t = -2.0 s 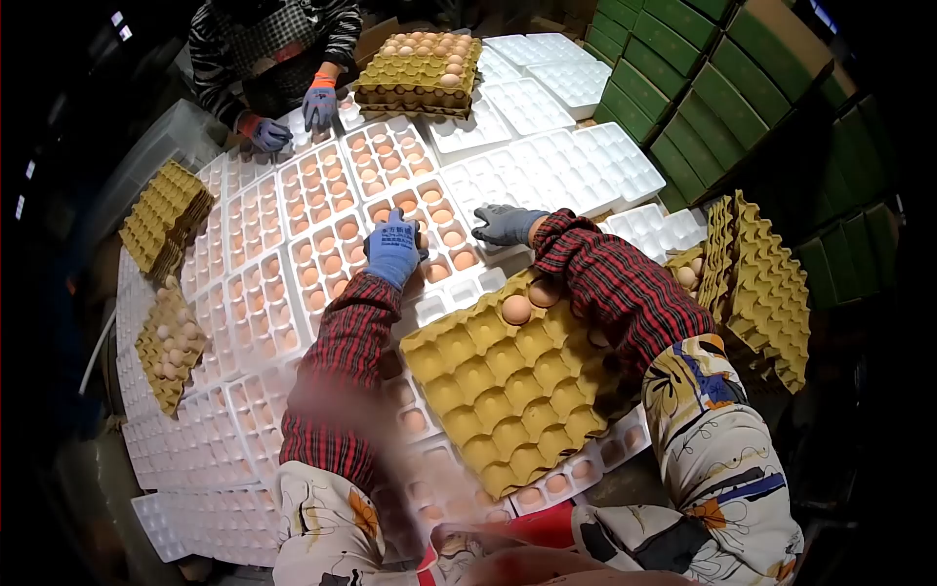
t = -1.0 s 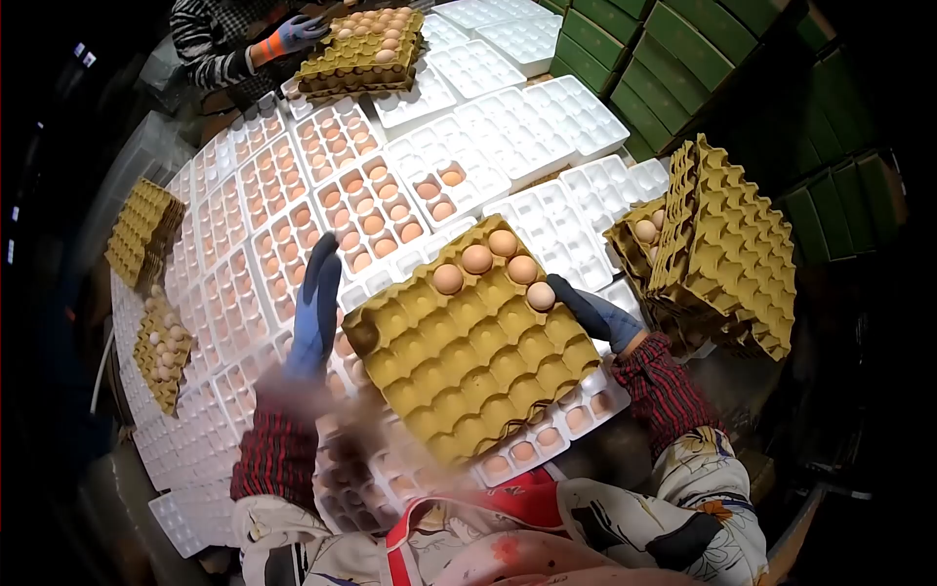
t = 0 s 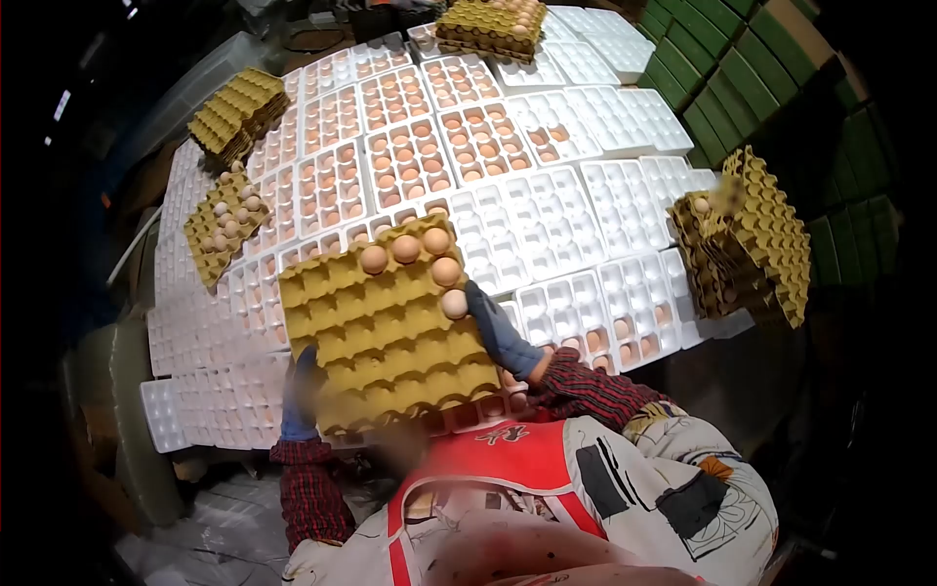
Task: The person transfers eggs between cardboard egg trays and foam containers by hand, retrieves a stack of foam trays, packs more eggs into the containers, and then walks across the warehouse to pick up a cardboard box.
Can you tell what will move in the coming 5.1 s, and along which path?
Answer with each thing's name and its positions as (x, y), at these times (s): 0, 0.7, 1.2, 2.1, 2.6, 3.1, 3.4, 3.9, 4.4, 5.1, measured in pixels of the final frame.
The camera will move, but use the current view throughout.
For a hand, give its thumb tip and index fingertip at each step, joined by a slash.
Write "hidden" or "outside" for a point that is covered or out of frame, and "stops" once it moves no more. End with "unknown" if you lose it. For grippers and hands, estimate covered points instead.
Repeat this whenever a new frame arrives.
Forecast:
yellow cardboard egg tray: (384, 330) (373, 331) (373, 331) (373, 331) (391, 323) (660, 201) (774, 224) hidden hidden hidden
handful of brown eggs: (449, 287) (434, 286) (405, 260) (538, 300) hidden hidden hidden hidden hidden hidden
handful of brown eggs: (389, 255) (351, 283) (376, 268) (505, 297) (492, 277) hidden hidden hidden hidden hidden
handful of brown eggs: hidden hidden hidden hidden hidden hidden hidden (380, 418) (371, 406) (375, 361)
handful of brown eggs: hidden hidden hidden hidden hidden hidden hidden (444, 390) (439, 384) (456, 329)
left hand: (313, 358)/(318, 345) (361, 301)/(353, 268) (396, 291)/(381, 254) (523, 308)/(512, 289) (402, 297)/(383, 264) (353, 339)/(363, 306) (495, 366)/(503, 350) (436, 418)/(425, 394) (367, 396)/(367, 378) (399, 372)/(391, 346)
right hand: (471, 289)/(457, 283) (433, 290)/(431, 277) (406, 265)/(391, 239) (552, 308)/(539, 286) (498, 312)/(500, 275) (746, 265)/(753, 227) (814, 270)/(813, 256) (641, 310)/(640, 279) (448, 399)/(432, 385) (441, 343)/(429, 315)

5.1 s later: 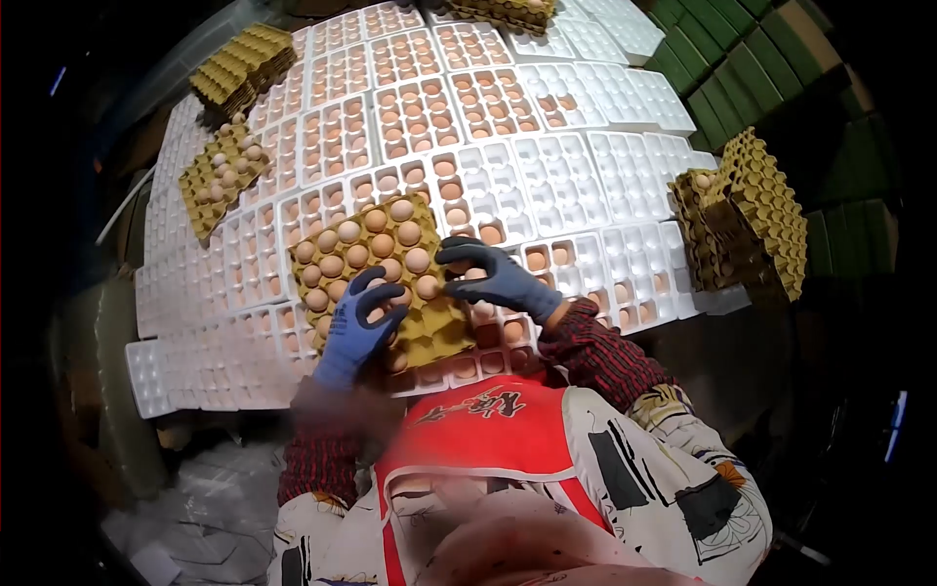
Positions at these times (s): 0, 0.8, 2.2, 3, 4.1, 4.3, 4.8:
handful of brown eggs: (379, 305) (584, 245) hidden hidden hidden hidden hidden
handful of brown eggs: (466, 272) (615, 272) hidden hidden hidden hidden hidden
handful of brown eggs: hidden hidden (375, 262) (366, 216) (478, 151) (461, 151) hidden
handful of brown eggs: hidden hidden (426, 234) (405, 203) (511, 175) (506, 172) hidden
left hand: (405, 315)/(397, 288) (587, 258)/(588, 237) (375, 267)/(368, 246) (374, 220)/(370, 195) (490, 144)/(484, 132) (487, 157)/(477, 136) (371, 388)/(362, 360)
right hand: (450, 286)/(439, 257) (605, 270)/(615, 243) (424, 246)/(422, 223) (404, 205)/(399, 192) (500, 181)/(501, 160) (504, 180)/(509, 158) (395, 378)/(387, 360)

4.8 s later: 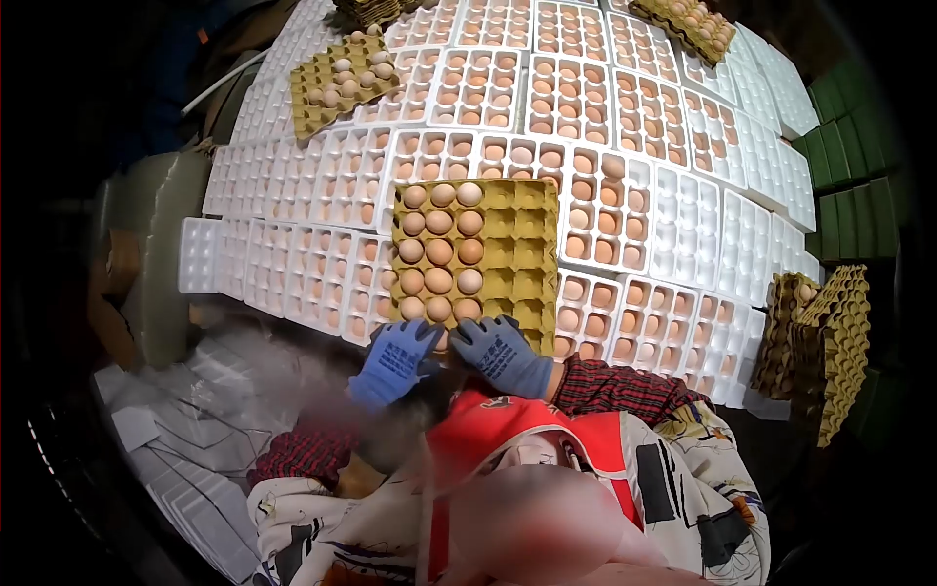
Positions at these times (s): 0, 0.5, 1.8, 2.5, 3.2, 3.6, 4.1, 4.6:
handful of brown eggs: (427, 337) (411, 311) (592, 257) (662, 189) hidden hidden hidden hidden
handful of brown eggs: (466, 333) (466, 308) (675, 267) (698, 236) (669, 206) (659, 185) hidden hidden
handful of brown eggs: hidden hidden hidden hidden (426, 345) (406, 337) (359, 322) (357, 313)
handful of brown eggs: hidden hidden hidden hidden (470, 251) (470, 251) (465, 249) (438, 248)
left hand: (435, 361)/(438, 331) (416, 314)/(426, 297) (590, 268)/(592, 243) (682, 204)/(685, 185) (582, 323)/(585, 295) (423, 353)/(423, 329) (378, 318)/(375, 295) (362, 314)/(371, 271)
right hand: (463, 360)/(462, 340) (472, 326)/(473, 304) (671, 275)/(686, 257) (689, 235)/(696, 218) (663, 220)/(669, 188) (652, 178)/(665, 168) (471, 257)/(470, 244) (432, 257)/(432, 244)

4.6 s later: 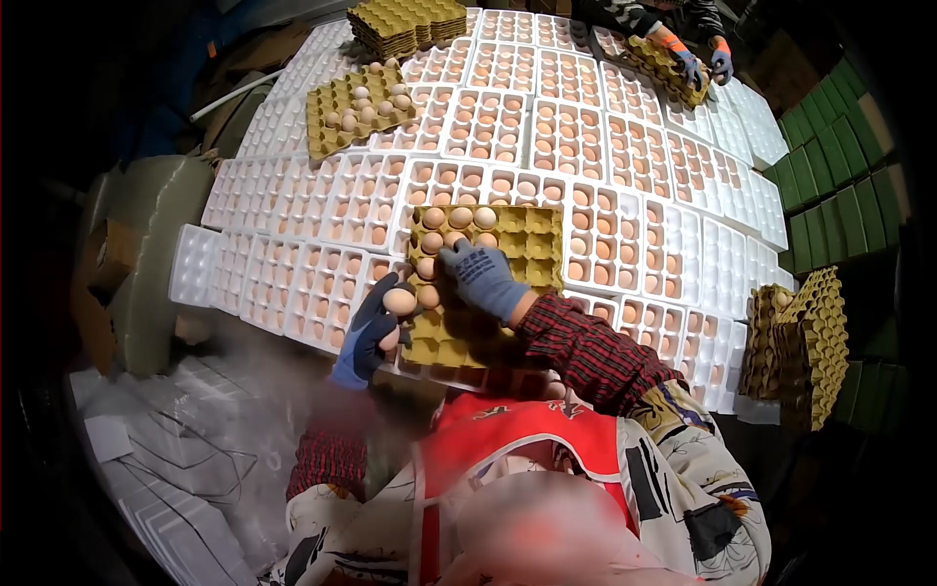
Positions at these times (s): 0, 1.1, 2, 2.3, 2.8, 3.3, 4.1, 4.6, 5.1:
handful of brown eggs: (395, 311) (671, 268) (641, 192) hidden hidden hidden hidden hidden hidden
handful of brown eggs: (457, 265) (691, 291) (682, 256) hidden hidden hidden hidden hidden hidden
handful of brown eggs: hidden hidden hidden (471, 259) (428, 259) (429, 240) (477, 200) (710, 225) (744, 241)
handful of brown eggs: hidden hidden hidden (518, 212) (494, 208) (486, 199) (694, 264) (719, 278) (740, 291)
left hand: (396, 315)/(400, 279) (655, 280)/(658, 257) (645, 204)/(645, 184) (572, 239)/(574, 214) (425, 269)/(417, 254) (434, 251)/(431, 222) (457, 217)/(454, 195) (691, 226)/(693, 217) (735, 239)/(735, 226)
right hand: (452, 273)/(453, 261) (689, 300)/(701, 286) (680, 248)/(686, 233) (608, 253)/(613, 229) (488, 218)/(491, 193) (482, 202)/(475, 188) (684, 268)/(694, 260) (709, 285)/(710, 276) (730, 286)/(736, 278)

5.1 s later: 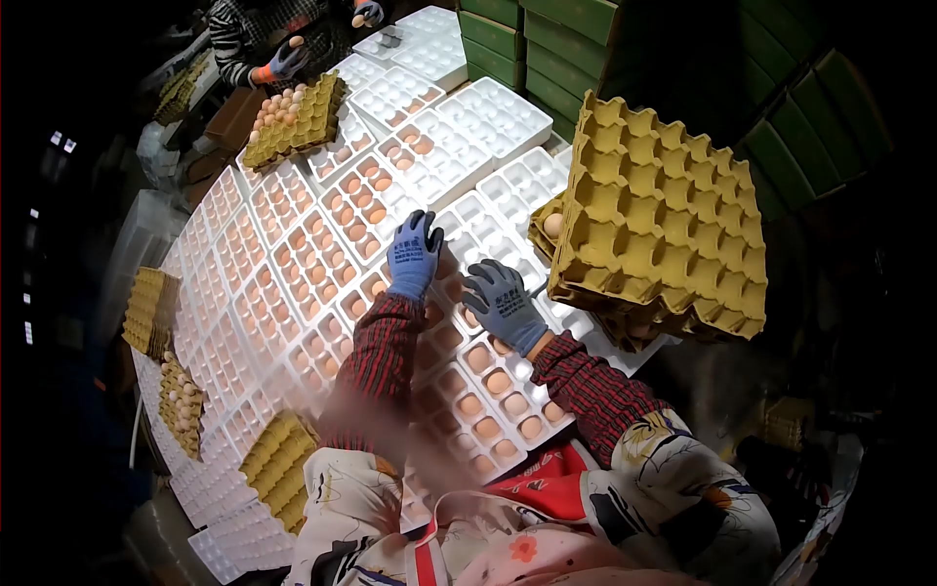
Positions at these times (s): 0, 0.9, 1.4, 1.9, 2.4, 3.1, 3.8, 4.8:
stack of empty cardboard egg trays: (662, 217) (476, 272) (278, 513) (284, 491) (239, 525) (242, 516) stops
handful of brown eggs: hidden hidden hidden hidden hidden hidden (637, 303) (600, 277)
left hand: (441, 231)/(430, 215) (408, 460)/(351, 397) (376, 550)/(365, 544) (296, 548)/(280, 536) (255, 575)/(256, 560) (278, 511)/(268, 507) (652, 338)/(648, 320) (601, 296)/(583, 265)
right hand: (469, 296)/(469, 279) (636, 326)/(641, 279) (207, 456)/(221, 444) (320, 489)/(324, 459) (270, 546)/(262, 505) (448, 487)/(441, 462) (697, 271)/(687, 261) (626, 256)/(613, 242)

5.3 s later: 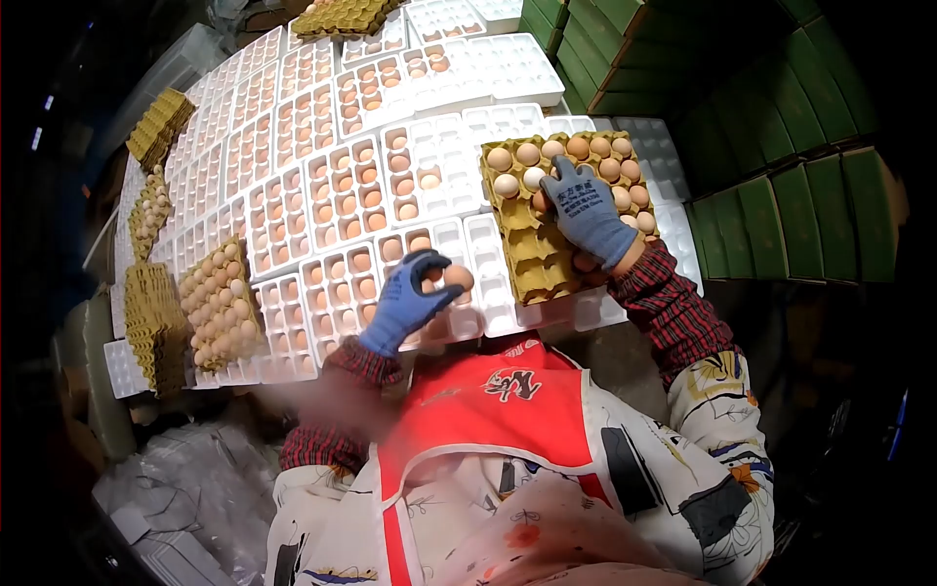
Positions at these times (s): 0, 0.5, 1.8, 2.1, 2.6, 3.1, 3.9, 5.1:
handful of brown eggs: (451, 278) (428, 294) hidden hidden hidden hidden hidden hidden
handful of brown eggs: (545, 201) (487, 292) hidden hidden hidden hidden hidden hidden
handful of brown eggs: (504, 173) (504, 173) (498, 161) (493, 147) (467, 163) (443, 234) hidden hidden
handful of brown eggs: hidden (590, 259) (586, 254) (612, 210) (560, 220) (463, 209) hidden hidden
left hand: (462, 289)/(448, 265) (440, 314)/(443, 294) (500, 178)/(502, 145) (510, 146)/(507, 127) (486, 181)/(471, 161) (458, 251)/(458, 233) (561, 213)/(560, 189) (598, 229)/(599, 215)
right hand: (544, 207)/(546, 192) (493, 311)/(487, 293) (586, 275)/(584, 255) (622, 227)/(609, 195) (566, 228)/(561, 198) (459, 219)/(459, 210) (633, 245)/(632, 223) (634, 237)/(632, 212)

